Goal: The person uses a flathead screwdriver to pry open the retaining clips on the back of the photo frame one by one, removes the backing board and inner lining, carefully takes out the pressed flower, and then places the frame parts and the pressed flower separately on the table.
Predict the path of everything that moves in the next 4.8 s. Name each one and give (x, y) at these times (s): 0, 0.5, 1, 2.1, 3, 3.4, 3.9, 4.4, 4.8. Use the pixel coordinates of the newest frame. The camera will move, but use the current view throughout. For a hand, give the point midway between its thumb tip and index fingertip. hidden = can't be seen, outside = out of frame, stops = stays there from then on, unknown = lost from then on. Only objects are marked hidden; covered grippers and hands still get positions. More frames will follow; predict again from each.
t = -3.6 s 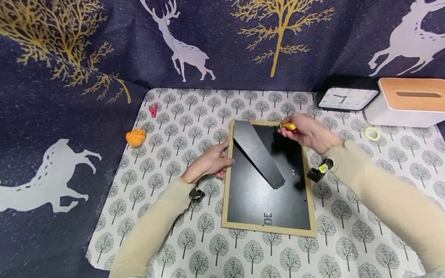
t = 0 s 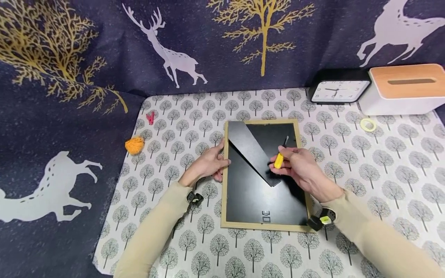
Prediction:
yellow-handled flathead screwdriver: (282, 154) (275, 152) (273, 147) (292, 147) (297, 127) (282, 123) (274, 128) (273, 127) (281, 123)
right hand: (276, 150) (270, 145) (267, 142) (290, 138) (294, 125) (280, 128) (274, 132) (273, 133) (281, 129)

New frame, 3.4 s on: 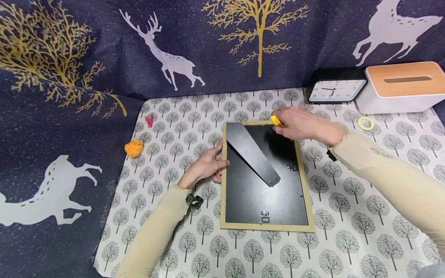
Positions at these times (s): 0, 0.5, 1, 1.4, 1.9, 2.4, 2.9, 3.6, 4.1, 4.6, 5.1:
yellow-handled flathead screwdriver: (279, 123) (272, 128) (270, 128) (279, 123) (301, 124) (294, 123) (291, 124) (314, 116) (309, 142) (277, 186) (272, 197)
right hand: (278, 128) (271, 132) (271, 134) (278, 129) (297, 124) (290, 127) (289, 131) (309, 119) (305, 139) (274, 192) (273, 201)

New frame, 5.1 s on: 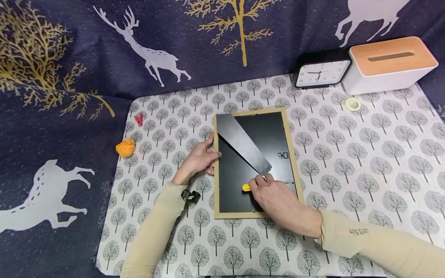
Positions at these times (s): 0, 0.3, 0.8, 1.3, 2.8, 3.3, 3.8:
yellow-handled flathead screwdriver: (263, 185) (263, 186) (264, 185) (264, 182) (305, 168) (317, 162) (321, 159)
right hand: (264, 190) (264, 190) (265, 191) (266, 186) (299, 170) (310, 161) (318, 161)

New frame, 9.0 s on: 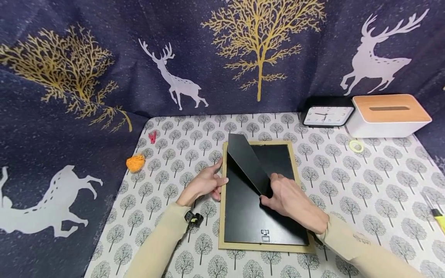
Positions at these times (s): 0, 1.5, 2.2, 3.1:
right hand: (268, 189) (268, 189) (284, 175) (291, 185)

